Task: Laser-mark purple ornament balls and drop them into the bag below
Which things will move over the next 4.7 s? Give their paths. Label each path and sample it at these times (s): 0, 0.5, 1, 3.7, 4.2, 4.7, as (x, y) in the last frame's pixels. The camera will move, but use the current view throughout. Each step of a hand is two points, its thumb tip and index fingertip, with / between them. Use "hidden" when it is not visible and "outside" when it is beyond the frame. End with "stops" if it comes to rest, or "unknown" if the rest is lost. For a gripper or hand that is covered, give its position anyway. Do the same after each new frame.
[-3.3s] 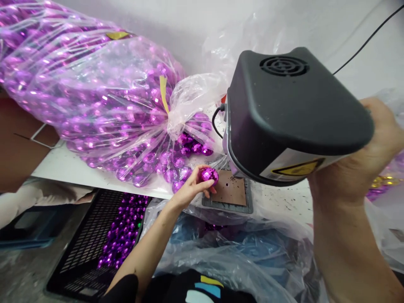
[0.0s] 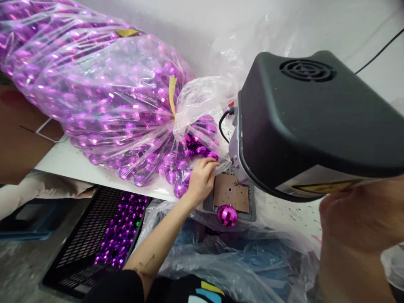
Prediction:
purple faceted ornament ball: (227, 216) (224, 242) hidden hidden hidden hidden
purple faceted ornament ball: (213, 157) (206, 159) (223, 183) (225, 230) (219, 235) hidden
purple faceted ornament ball: hidden hidden (203, 160) (203, 160) (214, 173) (226, 183)
machine lever with red knob: hidden outside (397, 129) hidden hidden hidden
left hand: (214, 170)/(221, 166) (209, 164)/(206, 153) (229, 188)/(227, 177) (214, 179)/(216, 168) (213, 172)/(216, 166) (231, 189)/(227, 175)

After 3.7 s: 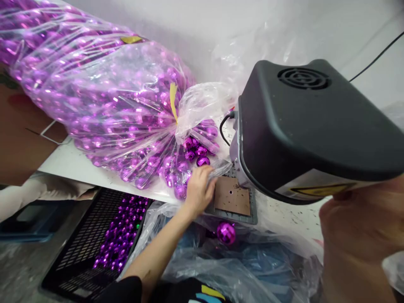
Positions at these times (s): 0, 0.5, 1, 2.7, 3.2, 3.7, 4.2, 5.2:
purple faceted ornament ball: (203, 162) (215, 175) (227, 185) (235, 192) (234, 208) (221, 249) hidden hidden
purple faceted ornament ball: hidden hidden hidden hidden hidden hidden (191, 167) (218, 174)
left hand: (215, 182)/(216, 170) (214, 175)/(217, 169) (231, 192)/(227, 177) (242, 199)/(240, 184) (242, 219)/(238, 198) (194, 179)/(199, 169) (188, 166)/(185, 153) (208, 177)/(212, 166)

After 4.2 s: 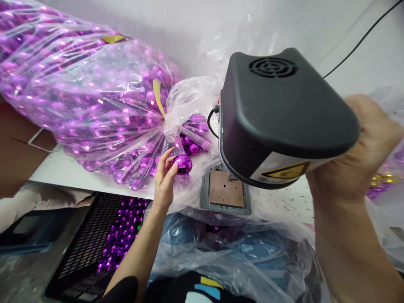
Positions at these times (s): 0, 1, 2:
purple faceted ornament ball: (182, 164) (208, 169) (225, 185)
left hand: (178, 164)/(175, 151) (198, 172)/(202, 162) (230, 191)/(227, 178)
right hand: (327, 104)/(310, 127) (326, 102)/(311, 125) (336, 99)/(309, 124)

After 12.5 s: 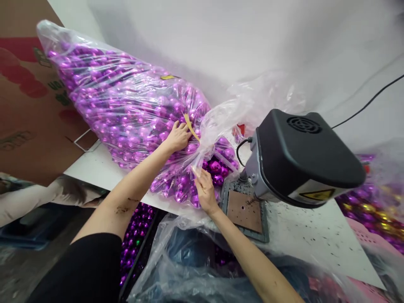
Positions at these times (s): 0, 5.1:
large clear bag of purple balls with yellow tie: (139, 114) (147, 120)
left hand: (188, 137)/(193, 134) (196, 210)/(200, 202)

